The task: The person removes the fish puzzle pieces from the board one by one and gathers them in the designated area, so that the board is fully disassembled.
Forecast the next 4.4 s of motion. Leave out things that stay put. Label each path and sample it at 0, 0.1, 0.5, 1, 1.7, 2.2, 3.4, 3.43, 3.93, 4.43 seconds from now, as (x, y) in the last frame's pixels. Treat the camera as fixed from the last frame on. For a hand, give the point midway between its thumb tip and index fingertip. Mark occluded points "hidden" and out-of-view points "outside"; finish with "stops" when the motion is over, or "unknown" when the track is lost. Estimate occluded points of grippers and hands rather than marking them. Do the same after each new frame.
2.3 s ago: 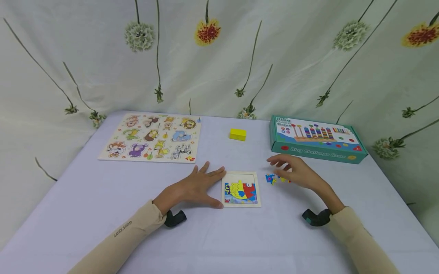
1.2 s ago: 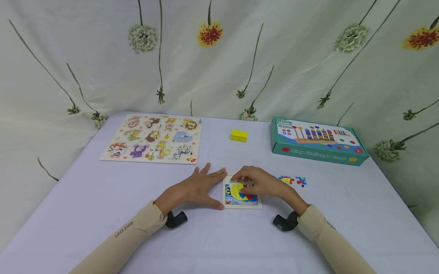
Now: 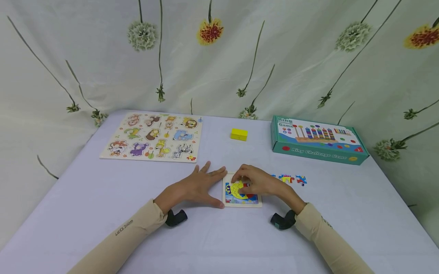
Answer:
yellow and black fish tail puzzle piece: (232, 188) (232, 188) (232, 188) (232, 187) (231, 186) (234, 182) (274, 187) (274, 187) (276, 191) (276, 192)
right hand: (226, 187) (226, 187) (225, 186) (226, 186) (225, 184) (228, 180) (268, 186) (269, 187) (272, 191) (271, 191)

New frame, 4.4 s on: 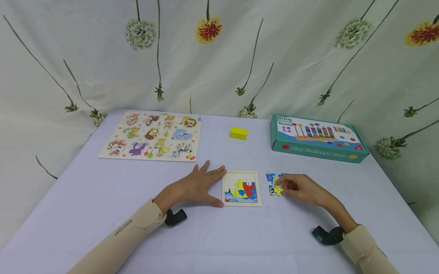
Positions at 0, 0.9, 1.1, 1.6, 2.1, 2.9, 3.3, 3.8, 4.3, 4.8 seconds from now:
right hand: (271, 190) (271, 190) (271, 189) (270, 186) (251, 179) (233, 185) stops

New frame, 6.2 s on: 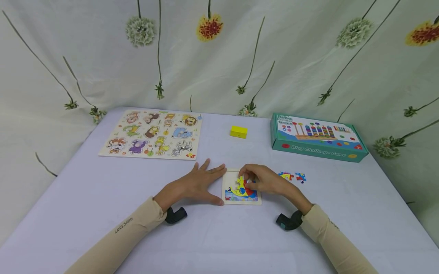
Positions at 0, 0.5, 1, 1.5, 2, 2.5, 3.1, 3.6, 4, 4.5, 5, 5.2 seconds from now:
yellow and blue fish body puzzle piece: (241, 184) (241, 184) (242, 184) (242, 184) (246, 181) (262, 181) (282, 183) (290, 187) stops
right hand: (233, 182) (233, 181) (232, 181) (232, 180) (237, 177) (255, 178) (276, 180) (283, 182) stops

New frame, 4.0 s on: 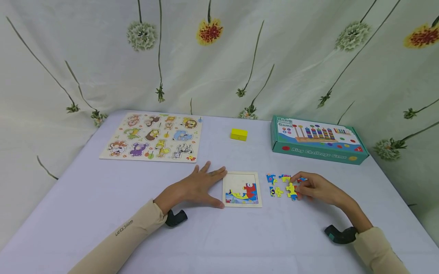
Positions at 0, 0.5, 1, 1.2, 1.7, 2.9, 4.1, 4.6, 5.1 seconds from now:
right hand: (284, 186) (282, 186) (282, 186) (282, 186) (281, 186) (270, 182) (240, 184) (239, 188) (239, 190)

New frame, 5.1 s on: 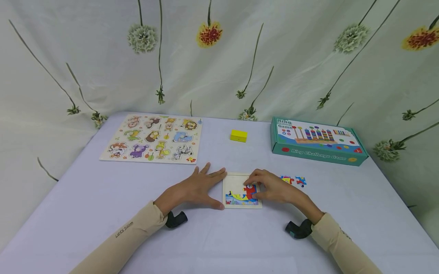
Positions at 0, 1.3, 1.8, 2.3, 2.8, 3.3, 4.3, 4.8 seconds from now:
red fish head puzzle piece: (250, 190) (251, 189) (251, 188) (251, 186) (251, 186) (251, 184) (252, 183) (262, 183)
right hand: (239, 191) (239, 191) (240, 190) (242, 187) (242, 187) (242, 185) (245, 184) (255, 184)

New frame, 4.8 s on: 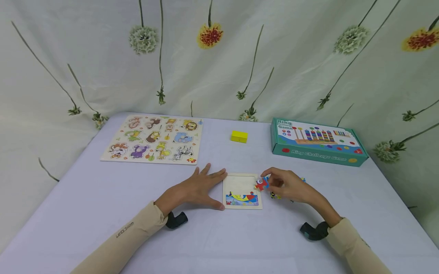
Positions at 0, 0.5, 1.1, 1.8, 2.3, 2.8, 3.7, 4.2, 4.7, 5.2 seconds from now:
red fish head puzzle piece: (262, 183) (272, 183) (283, 186) (297, 188) (304, 191) (305, 192) stops
right hand: (255, 184) (266, 184) (278, 186) (290, 188) (299, 191) stops

